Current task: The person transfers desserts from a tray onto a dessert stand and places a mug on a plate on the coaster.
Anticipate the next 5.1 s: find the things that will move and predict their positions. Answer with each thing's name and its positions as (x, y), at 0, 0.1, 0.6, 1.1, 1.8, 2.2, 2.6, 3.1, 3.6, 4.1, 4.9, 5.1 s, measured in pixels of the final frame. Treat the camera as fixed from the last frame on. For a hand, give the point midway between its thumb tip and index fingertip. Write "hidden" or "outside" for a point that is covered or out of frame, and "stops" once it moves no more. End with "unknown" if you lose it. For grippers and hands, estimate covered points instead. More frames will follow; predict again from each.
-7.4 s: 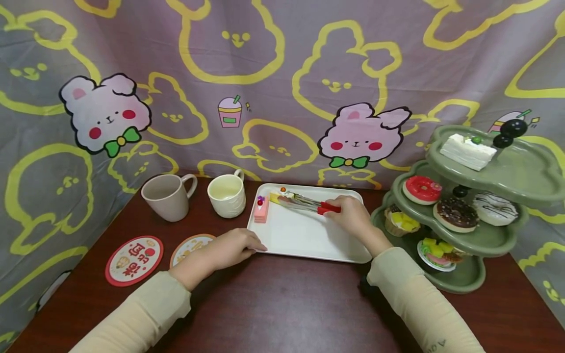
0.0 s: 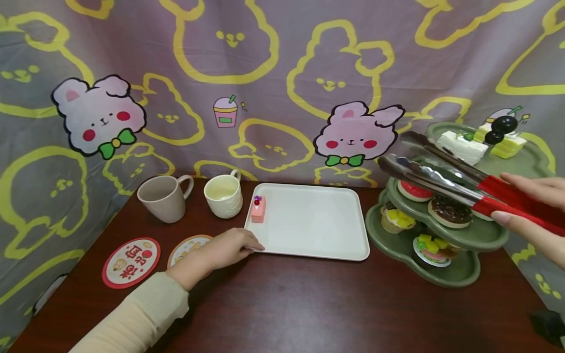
red-handled metal tongs: hidden (456, 191) (359, 201) (318, 214) (291, 224) (294, 222) (308, 215) (296, 214) (293, 212) (295, 212) (316, 220) (323, 222)
pink cake slice: (258, 210) (258, 210) (258, 210) (258, 210) (258, 210) (260, 205) (265, 201) (265, 202) (266, 200) (268, 201) (285, 211) (289, 212)

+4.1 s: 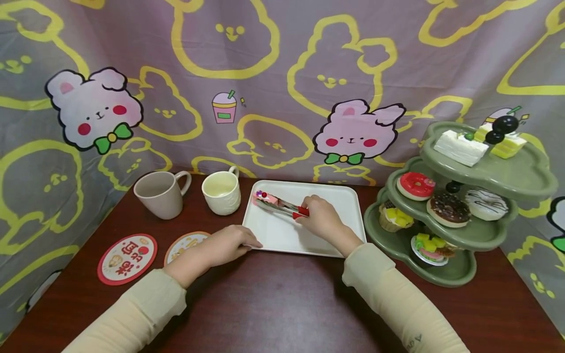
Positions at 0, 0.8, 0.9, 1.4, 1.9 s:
red-handled metal tongs: (294, 210) (315, 218) (322, 220) (337, 221) (360, 221)
pink cake slice: (267, 199) (283, 209) (288, 210) (300, 210) (315, 207)
right hand: (300, 217) (323, 224) (329, 226) (344, 227) (366, 225)

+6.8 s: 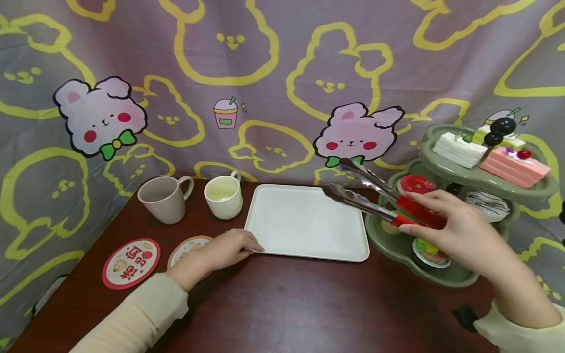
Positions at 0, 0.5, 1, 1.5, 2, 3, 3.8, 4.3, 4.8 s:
red-handled metal tongs: (393, 206) (342, 227) (333, 227) (330, 229) stops
orange-rimmed round coaster: (189, 250) (189, 250) (189, 250) (189, 250) (189, 250) (194, 260) (203, 265) (208, 268) (218, 274)
left hand: (257, 252) (258, 252) (257, 252) (257, 253) (257, 251) (202, 242) unknown
right hand: (404, 210) (350, 230) (337, 234) (336, 237) (340, 238) (276, 267) (226, 284) (232, 290) (245, 295)

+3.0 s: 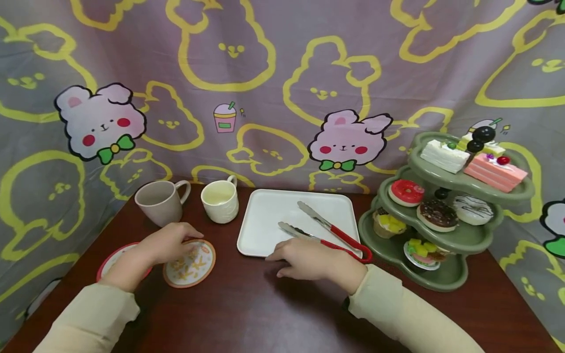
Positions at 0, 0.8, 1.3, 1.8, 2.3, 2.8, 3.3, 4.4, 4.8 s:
orange-rimmed round coaster: (190, 263) (198, 267) (204, 270) (214, 276) (225, 282) (238, 287) (248, 289) (280, 300) (288, 298)
right hand: (271, 269) (221, 286) (227, 292) (240, 297) (252, 300) (261, 295) (267, 295) (295, 288) (305, 285)

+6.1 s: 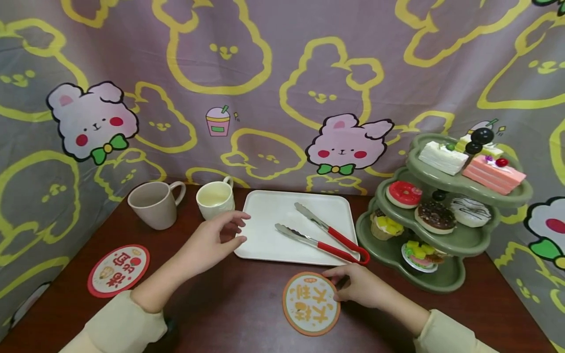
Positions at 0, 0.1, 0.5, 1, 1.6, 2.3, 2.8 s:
orange-rimmed round coaster: (311, 303) (313, 304) (327, 306) (347, 307) (367, 308) (384, 310) (383, 311)
left hand: (246, 229) (239, 222) (209, 204) (201, 203) (207, 202) (211, 197) (214, 197)
right hand: (328, 290) (329, 290) (344, 292) (363, 292) (387, 294) (409, 296) (401, 299)

